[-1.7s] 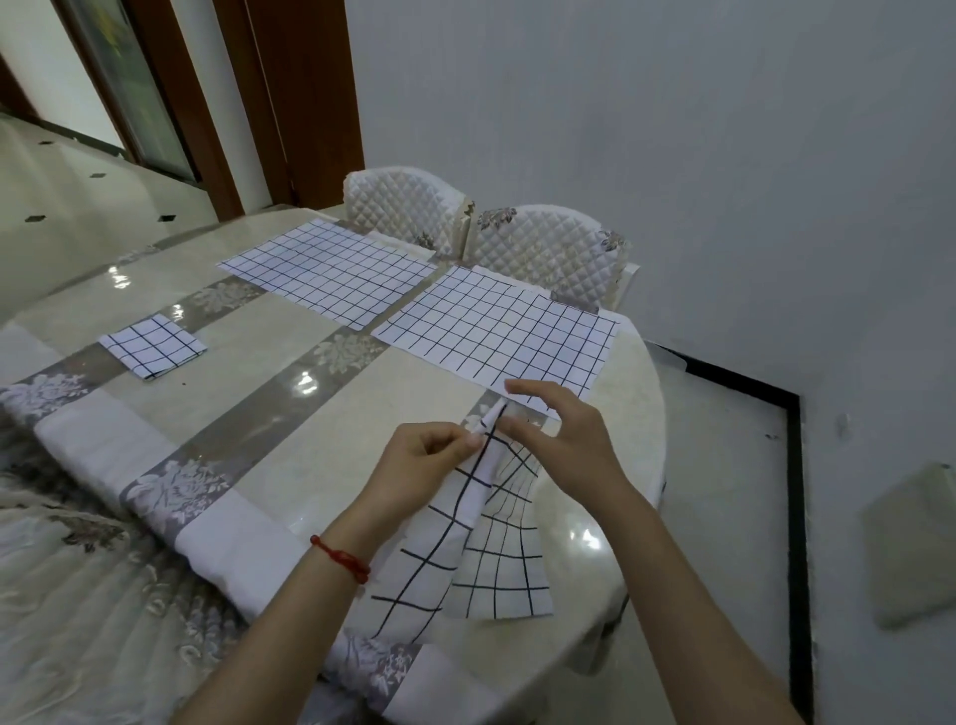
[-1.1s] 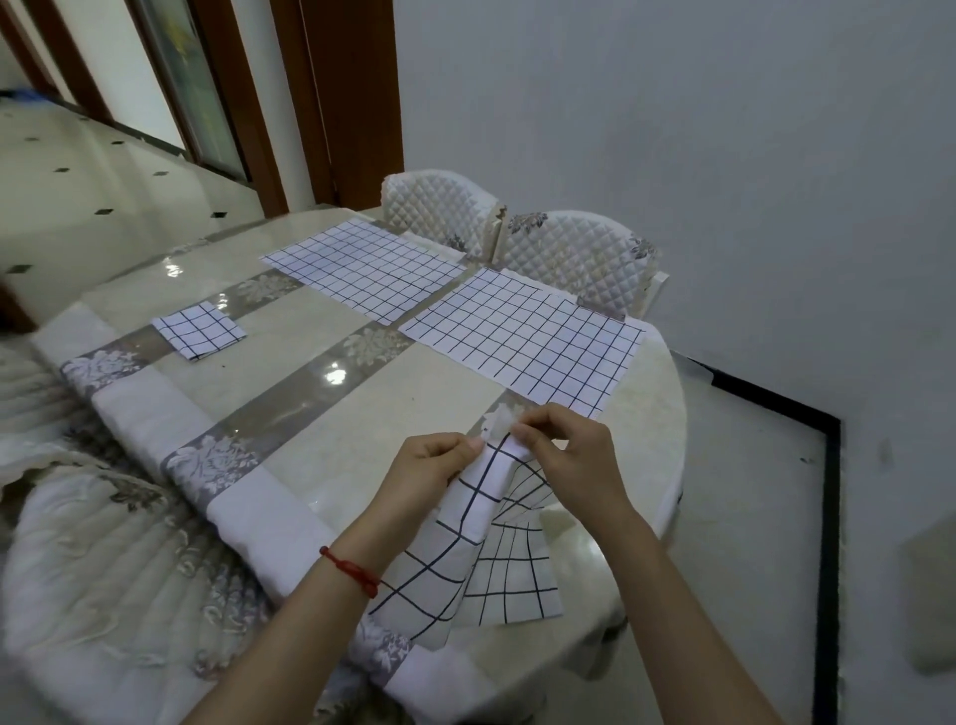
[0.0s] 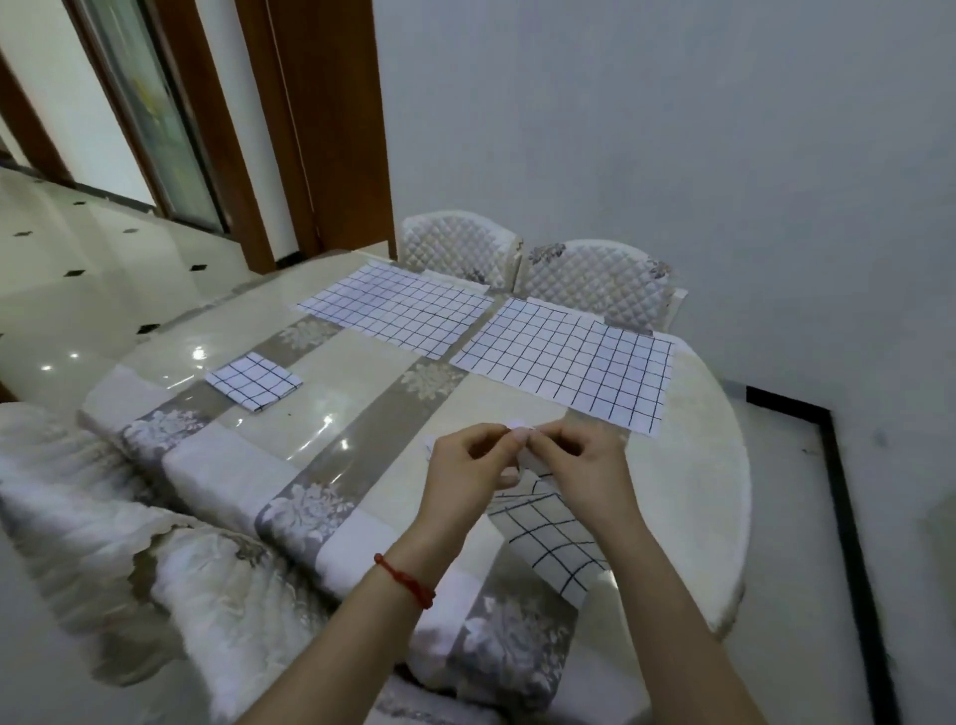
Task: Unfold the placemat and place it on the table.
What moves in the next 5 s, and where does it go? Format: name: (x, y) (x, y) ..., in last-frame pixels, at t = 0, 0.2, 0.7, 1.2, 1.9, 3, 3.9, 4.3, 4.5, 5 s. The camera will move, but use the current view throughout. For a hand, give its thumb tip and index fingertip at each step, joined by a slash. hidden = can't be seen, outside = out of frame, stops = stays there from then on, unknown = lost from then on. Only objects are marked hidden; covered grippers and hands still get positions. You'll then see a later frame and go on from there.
white grid-pattern placemat: (538, 516) (510, 502) (518, 467) (488, 397) (472, 371) (480, 459) (469, 480) (477, 484) stops
left hand: (521, 427)/(531, 435) (498, 422)/(507, 421) (384, 374)/(386, 377) (378, 286)/(378, 288) (344, 318)/(346, 311) (342, 456)/(342, 452) (325, 474)/(321, 473) (331, 474)/(329, 476) stops
right hand: (523, 427)/(513, 438) (504, 422)/(487, 431) (608, 382)/(600, 391) (638, 323)/(631, 330) (630, 450)/(617, 424) (577, 576)/(586, 577) (571, 611)/(575, 617) (580, 621)/(585, 629) (580, 620)/(586, 627) (588, 621)/(596, 628)

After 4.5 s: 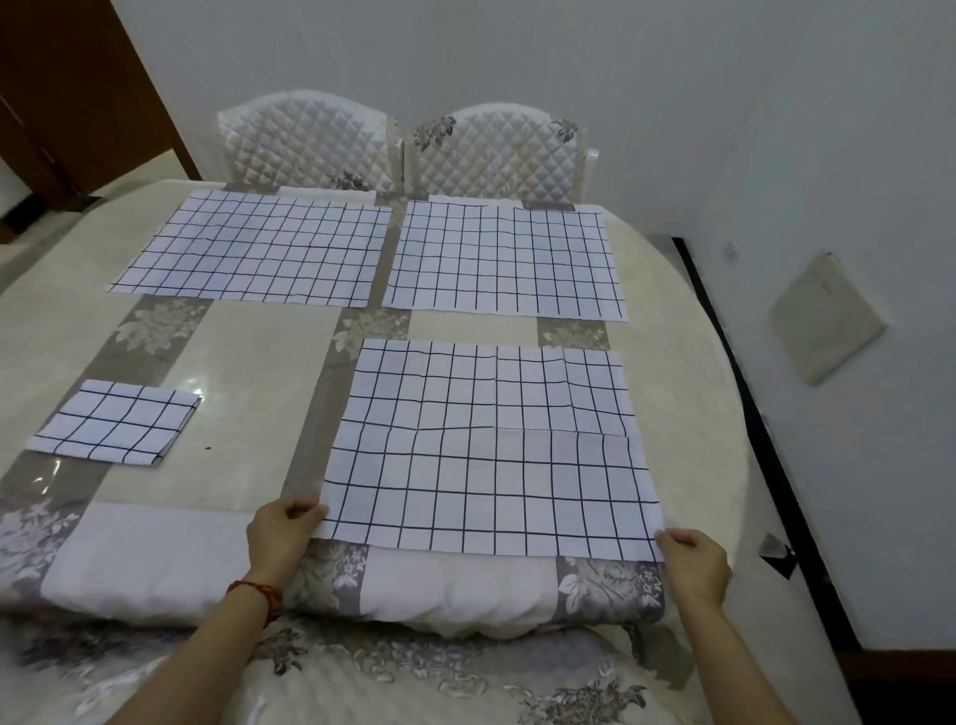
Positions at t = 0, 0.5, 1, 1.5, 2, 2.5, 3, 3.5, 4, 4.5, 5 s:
left hand: (325, 501)/(320, 504) (333, 498)/(326, 503) (447, 445)/(446, 433) (484, 437)/(465, 406) (481, 442)/(453, 411) (481, 391)/(473, 365) (454, 450)/(435, 425) (440, 451)/(417, 429) (391, 463)/(378, 429) (99, 450)/(95, 434) (67, 434)/(56, 415)
right hand: (660, 532)/(662, 534) (667, 528)/(670, 530) (540, 442)/(547, 426) (563, 429)/(582, 404) (499, 409)/(508, 381) (507, 405)/(508, 378) (507, 405)/(508, 380) (512, 473)/(528, 441) (464, 473)/(477, 444) (243, 443)/(271, 431) (164, 402)/(182, 373)

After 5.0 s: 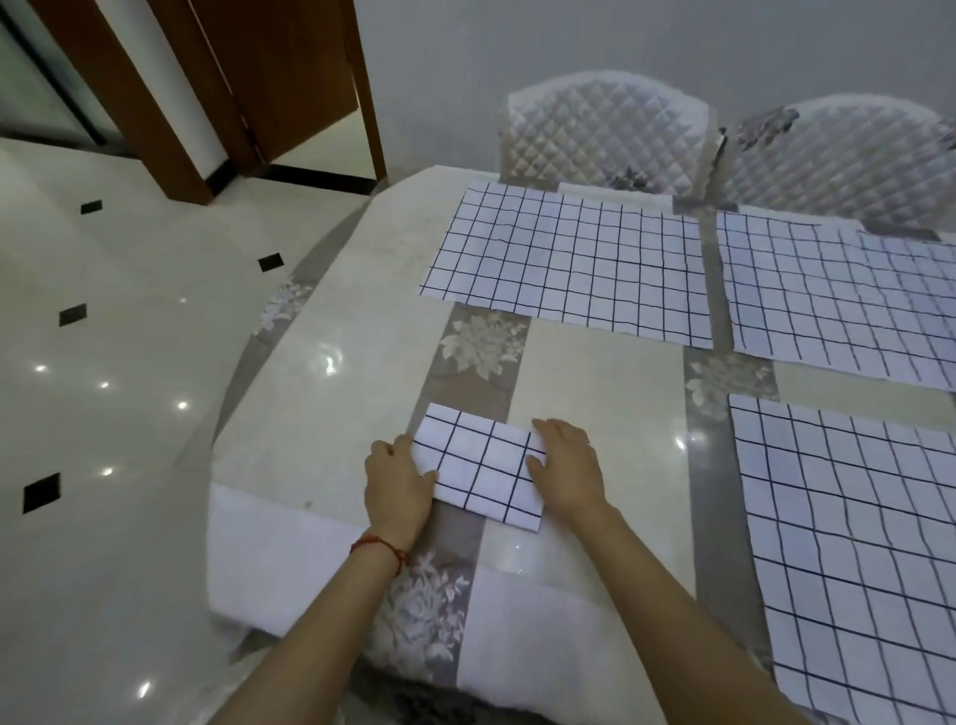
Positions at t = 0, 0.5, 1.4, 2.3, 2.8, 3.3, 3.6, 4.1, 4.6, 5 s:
white grid-pattern placemat: (478, 465) (492, 480) (609, 475) (647, 503) (636, 440) (727, 572) (714, 591) (663, 536) (830, 572) (733, 504)
left hand: (433, 473)/(412, 445) (428, 475)/(419, 487) (577, 335)/(578, 368) (684, 372)/(690, 395) (628, 345)/(628, 358) (662, 351)/(631, 344) (762, 419)/(737, 438) (691, 359)/(661, 430) (864, 390)/(792, 441) (647, 228)/(576, 310)
right hand: (532, 451)/(538, 414) (547, 455)/(553, 458) (737, 508)/(745, 509) (697, 476)/(732, 410) (605, 531)/(688, 393) (761, 416)/(896, 526) (781, 428)/(822, 481) (856, 399)/(832, 422) (859, 388)/(874, 403) (937, 462)/outside

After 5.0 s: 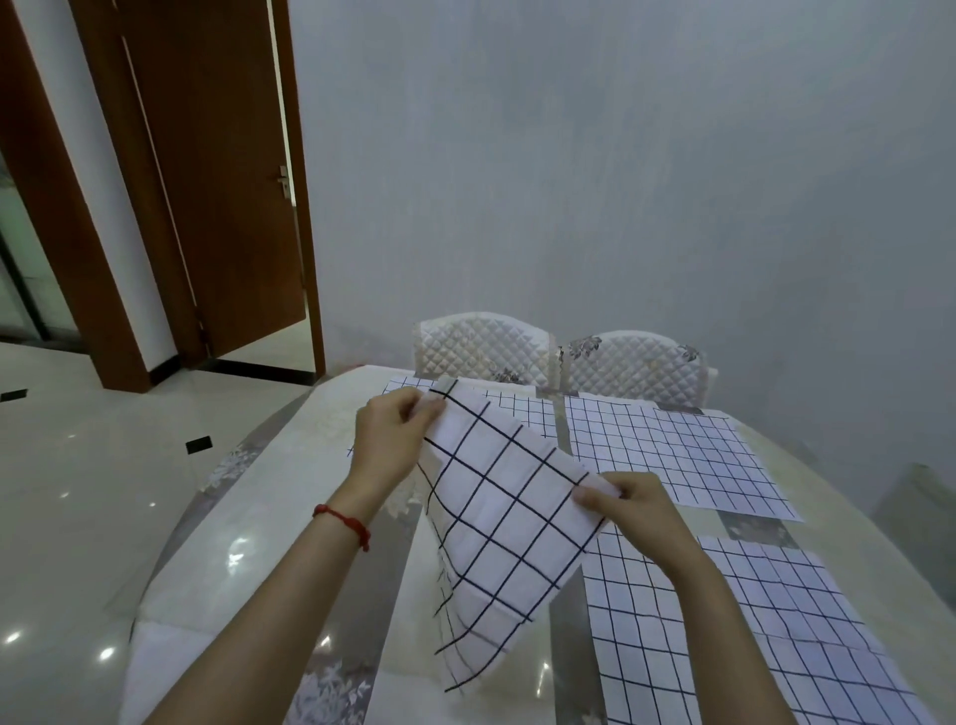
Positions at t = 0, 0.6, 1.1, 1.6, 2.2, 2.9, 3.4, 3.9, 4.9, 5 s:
white grid-pattern placemat: (500, 526) (545, 557) (536, 579) (520, 536) (454, 499) (421, 455) (429, 537) (428, 559) (425, 579) (426, 579)
left hand: (439, 396)/(414, 429) (517, 454)/(500, 431) (482, 435)/(480, 445) (381, 434)/(391, 447) (332, 402)/(333, 402) (296, 425)/(301, 416) (279, 616)/(284, 609) (270, 660)/(279, 651) (246, 681)/(254, 678) (248, 679)/(256, 677)
right hand: (570, 489)/(585, 513) (516, 447)/(531, 467) (539, 451)/(563, 477) (608, 430)/(631, 457) (580, 412)/(581, 429) (587, 482)/(588, 471) (576, 649)/(557, 629) (568, 677)/(557, 664) outside outside

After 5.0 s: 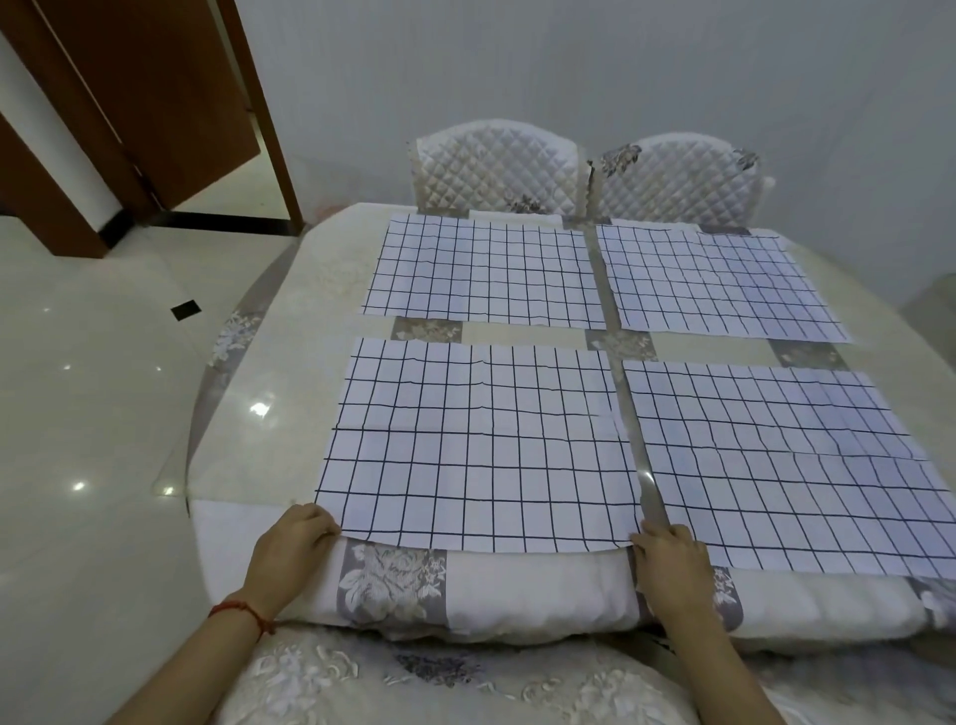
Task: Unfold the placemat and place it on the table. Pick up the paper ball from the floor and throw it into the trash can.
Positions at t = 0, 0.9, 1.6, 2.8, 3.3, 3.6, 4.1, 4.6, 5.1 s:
left hand: (323, 542)/(331, 540) (475, 424)/(460, 391) (471, 424)/(451, 393) (469, 448)/(456, 424) (436, 438)/(427, 413) (432, 503)/(431, 476) outside outside outside
right hand: (643, 568)/(636, 566) (523, 428)/(533, 399) (579, 384)/(602, 373) (537, 430)/(548, 404) (543, 432)/(553, 406) (572, 511)/(570, 481) outside outside outside

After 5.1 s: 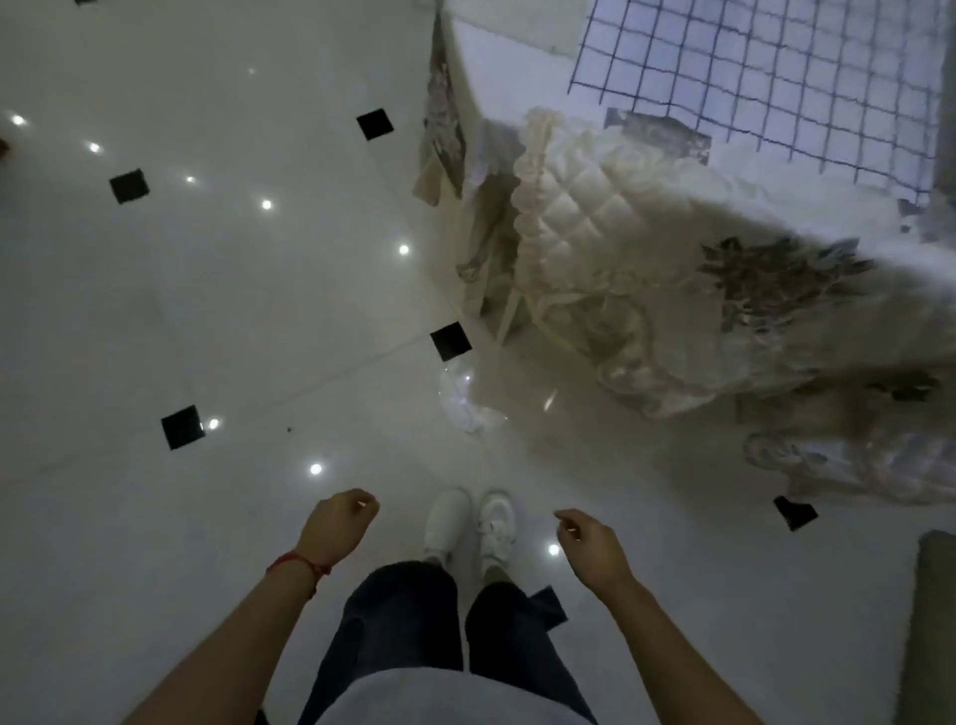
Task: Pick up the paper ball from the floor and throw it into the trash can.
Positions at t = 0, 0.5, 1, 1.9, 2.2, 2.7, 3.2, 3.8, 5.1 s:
crumpled white paper ball: (481, 420) (481, 420) (490, 426) (497, 425) (472, 415) (448, 345) (358, 200) (329, 128) outside
left hand: (377, 501)/(375, 503) (394, 485)/(392, 486) (400, 470)/(400, 472) (369, 473)/(372, 471) (298, 464)/(304, 459) (134, 422)/(151, 420) (7, 233)/(29, 241) outside outside
right hand: (561, 527)/(553, 513) (480, 447)/(482, 442) (460, 423)/(468, 414) (450, 414)/(451, 416) (413, 406)/(414, 409) (364, 321)/(364, 332) (250, 116)/(249, 123) outside/(197, 3) outside

